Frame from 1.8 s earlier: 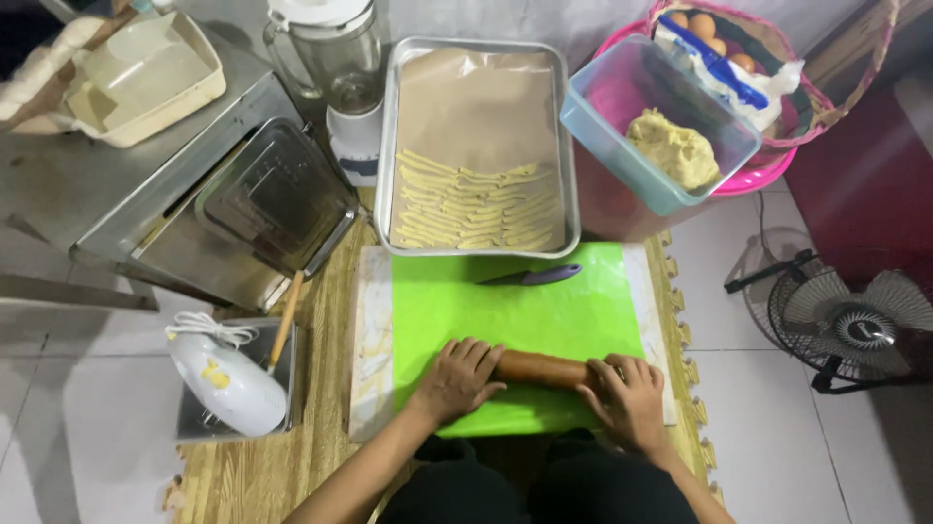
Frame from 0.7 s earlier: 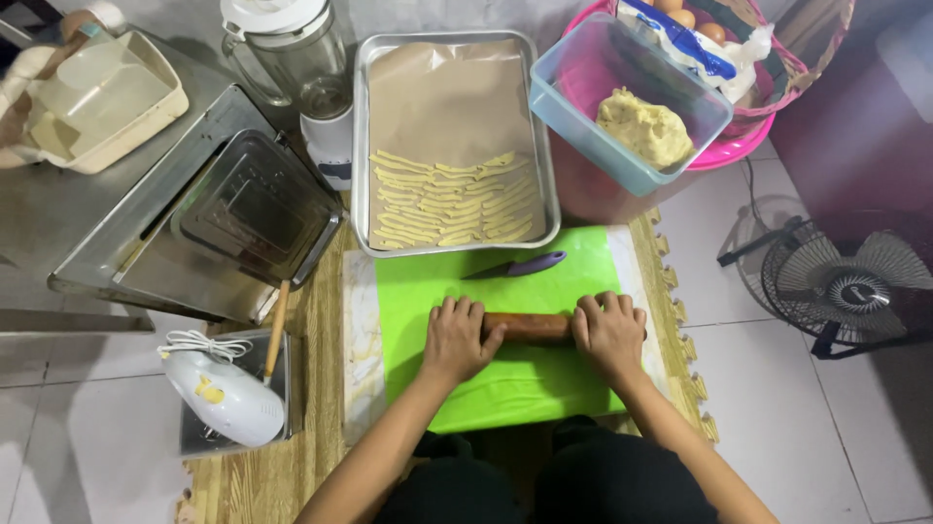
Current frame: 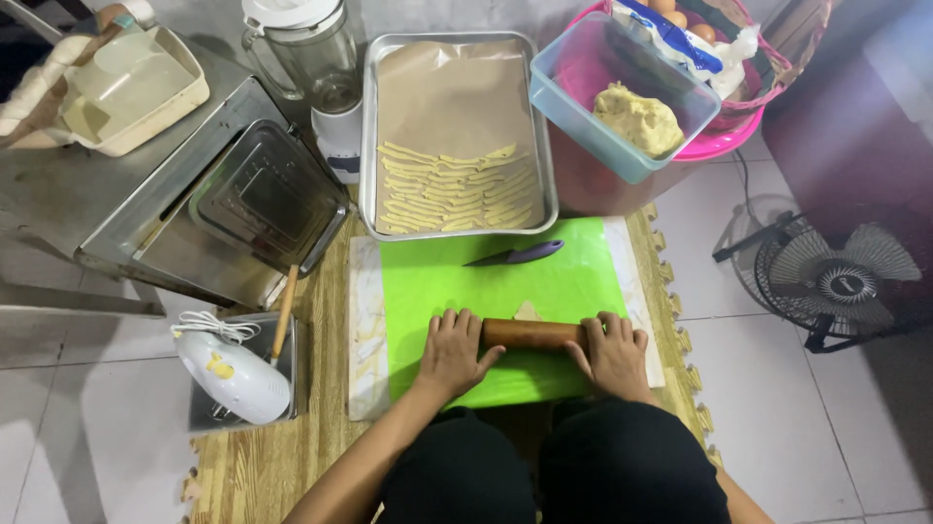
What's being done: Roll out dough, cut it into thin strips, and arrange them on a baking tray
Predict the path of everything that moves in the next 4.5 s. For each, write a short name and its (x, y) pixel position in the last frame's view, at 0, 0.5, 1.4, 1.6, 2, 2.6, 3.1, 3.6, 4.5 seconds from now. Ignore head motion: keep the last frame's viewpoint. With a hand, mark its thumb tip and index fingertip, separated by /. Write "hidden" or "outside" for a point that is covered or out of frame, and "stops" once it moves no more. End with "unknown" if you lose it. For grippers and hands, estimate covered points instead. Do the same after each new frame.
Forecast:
wooden rolling pin: (534, 335) (537, 299) (537, 349) (538, 347) (539, 327) (533, 292) (534, 297) (537, 325) (536, 342)
small flattened piece of dough: (528, 313) (538, 308) (531, 312) (531, 312) (531, 312) (537, 298) (537, 308) (533, 319) (536, 341)
left hand: (505, 350)/(474, 329) (502, 280)/(476, 278) (495, 366)/(481, 332) (501, 365)/(482, 332) (507, 330)/(479, 319) (490, 261)/(476, 269) (485, 271)/(478, 277) (494, 337)/(479, 320) (492, 353)/(477, 333)
right hand: (566, 345)/(585, 324) (577, 269)/(591, 273) (576, 367)/(592, 339) (577, 372)/(593, 342) (575, 331)/(595, 318) (583, 267)/(594, 269) (586, 277)/(592, 283) (580, 341)/(585, 310) (581, 366)/(586, 339)

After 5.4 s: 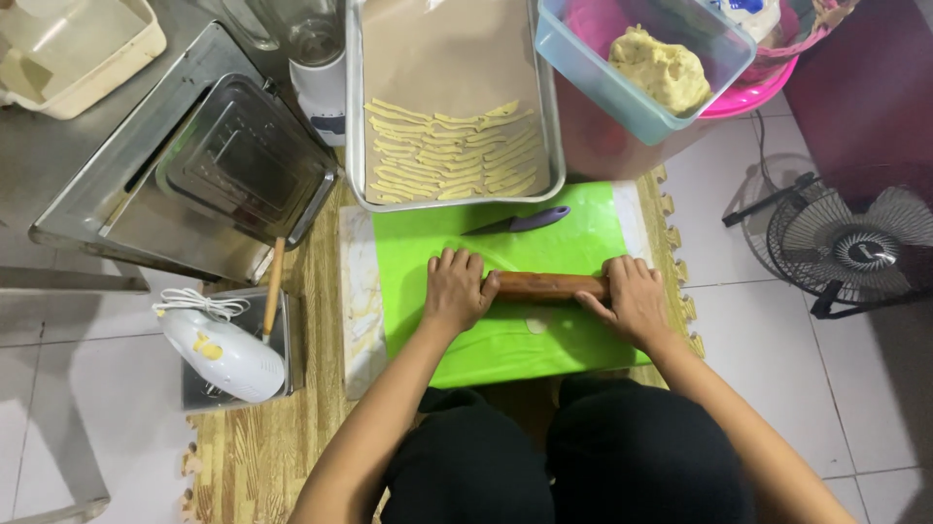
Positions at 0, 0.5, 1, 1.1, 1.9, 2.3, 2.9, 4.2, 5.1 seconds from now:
wooden rolling pin: (545, 287) (537, 268) (540, 256) (541, 253) (546, 305) (544, 313) (543, 273) (550, 238) (595, 283)
small flattened piece of dough: (536, 320) (536, 320) (536, 320) (536, 320) (538, 284) (535, 288) (541, 294) stops
left hand: (500, 274)/(474, 276) (482, 237)/(472, 245) (479, 225)/(468, 239) (476, 226)/(467, 238) (489, 309)/(479, 303) (481, 318)/(471, 311) (480, 273)/(464, 258) (478, 286)/(444, 247) (486, 291)/(479, 260)
right hand: (579, 295)/(608, 275) (583, 251)/(606, 255) (594, 221)/(604, 243) (599, 219)/(609, 241) (596, 320)/(601, 291) (588, 336)/(601, 310) (565, 273)/(567, 252) (559, 256)/(557, 220) (597, 316)/(612, 286)

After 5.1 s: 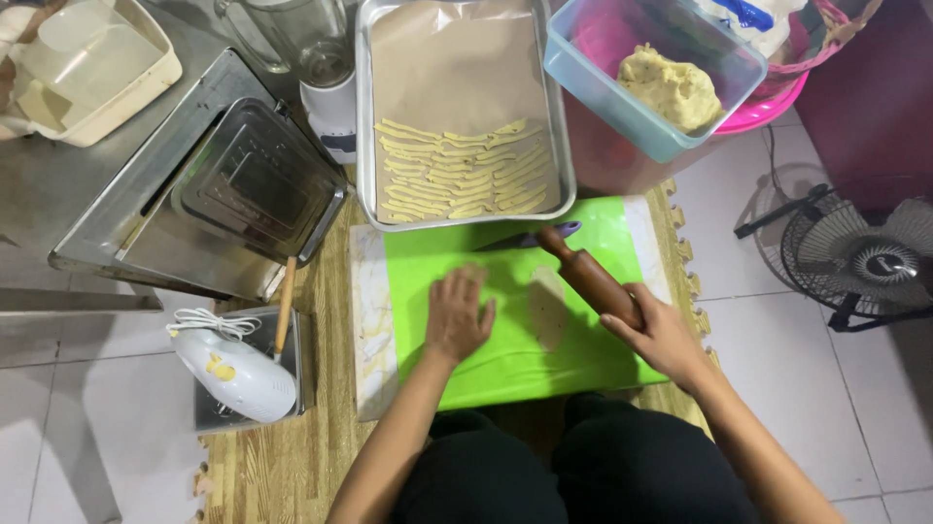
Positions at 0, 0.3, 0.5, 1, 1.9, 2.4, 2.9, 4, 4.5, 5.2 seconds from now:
wooden rolling pin: (602, 291) (638, 289) (642, 276) (640, 266) (562, 308) (546, 307) (565, 298) (614, 285) (556, 323) (554, 293)
left hand: (493, 299)/(486, 268) (537, 371)/(552, 333) (535, 376)/(549, 335) (551, 372)/(565, 312) (509, 332)/(508, 302) (507, 330)/(506, 311) (507, 329)/(506, 312) (528, 348)/(506, 293) (524, 340)/(487, 294) (500, 308)/(472, 276)
right hand: (604, 324)/(618, 294) (625, 322)/(650, 299) (628, 307)/(660, 289) (623, 287)/(658, 272) (559, 343)/(588, 313) (530, 320)/(556, 279) (558, 301)/(579, 278) (610, 309)/(617, 276) (570, 340)/(546, 301) (548, 281)/(572, 274)

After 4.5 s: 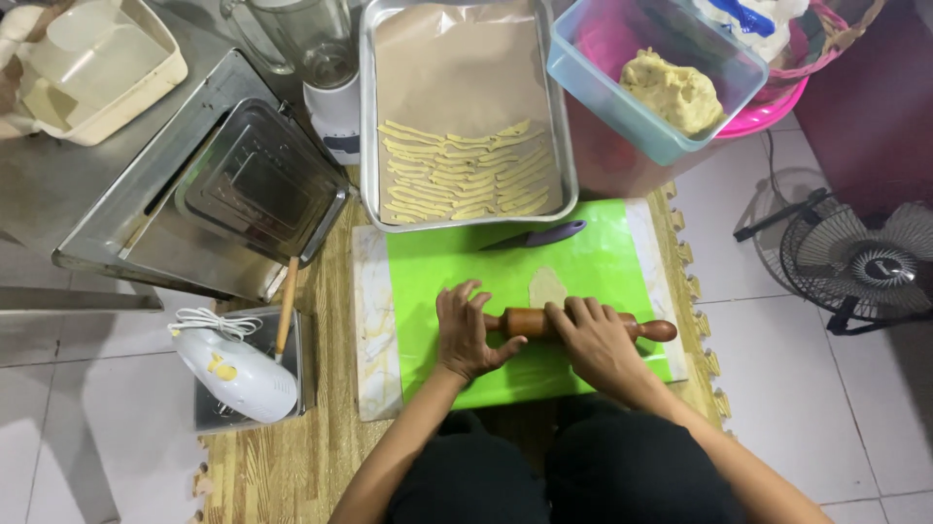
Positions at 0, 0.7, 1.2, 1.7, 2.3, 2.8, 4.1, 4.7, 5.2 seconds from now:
wooden rolling pin: (560, 325) (557, 295) (554, 308) (557, 341) (551, 294) (553, 340) (551, 307) (551, 336) (551, 326)
left hand: (528, 342)/(491, 295) (505, 309)/(476, 277) (482, 301)/(442, 271) (455, 291)/(436, 277) (468, 298)/(432, 273) (460, 288)/(430, 267) (483, 334)/(431, 274) (468, 325)/(419, 268) (471, 324)/(425, 270)
right hand: (574, 342)/(550, 302) (552, 283)/(576, 276) (549, 318)/(562, 290) (557, 371)/(568, 339) (547, 282)/(563, 271) (561, 352)/(576, 321) (564, 289)/(576, 283) (560, 357)/(571, 325) (565, 318)/(578, 315)

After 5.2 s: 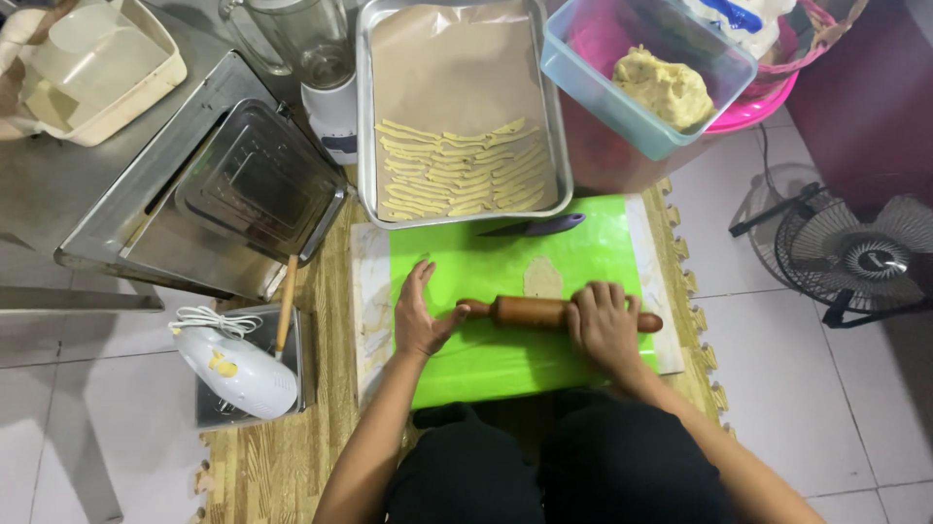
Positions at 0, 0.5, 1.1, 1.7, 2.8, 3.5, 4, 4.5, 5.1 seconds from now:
wooden rolling pin: (551, 314) (549, 296) (549, 335) (543, 287) (553, 332) (542, 289) (541, 256) (540, 247) (556, 307)
left hand: (472, 311)/(426, 261) (462, 295)/(437, 268) (485, 320)/(472, 326) (477, 252)/(468, 259) (493, 336)/(476, 331) (478, 269)/(469, 276) (472, 231)/(467, 246) (471, 229)/(467, 244) (487, 321)/(479, 308)
right hand: (565, 306)/(577, 303) (566, 271)/(578, 273) (591, 343)/(612, 323) (599, 261)/(610, 264) (598, 347)/(617, 328) (595, 273)/(607, 275) (599, 221)/(603, 240) (597, 208)/(599, 226) (605, 328)/(609, 306)

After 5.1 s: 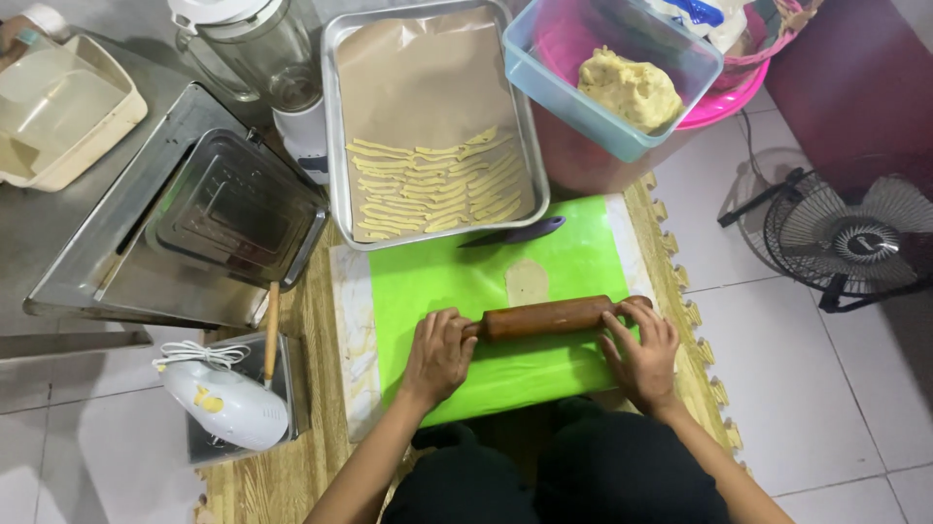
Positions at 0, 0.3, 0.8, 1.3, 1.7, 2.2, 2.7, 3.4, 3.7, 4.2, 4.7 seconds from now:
wooden rolling pin: (547, 317) (538, 292) (532, 259) (546, 295) (549, 342) (550, 355) (536, 300) (540, 321) (518, 325) (409, 325) (391, 322)
left hand: (476, 338)/(468, 324) (474, 293)/(455, 292) (461, 250)/(446, 259) (473, 300)/(463, 299) (481, 357)/(477, 343) (481, 367)/(475, 370) (480, 296)/(458, 288) (485, 351)/(474, 331) (464, 365)/(446, 356) (395, 398)/(385, 410) (395, 393)/(385, 411)
right hand: (600, 335)/(601, 313) (587, 300)/(590, 271) (586, 239)/(591, 239) (599, 306)/(609, 271) (592, 351)/(606, 311) (591, 370)/(600, 335) (578, 269)/(586, 251) (596, 325)/(590, 290) (569, 321)/(598, 271) (537, 327)/(548, 278) (526, 339)/(526, 288)

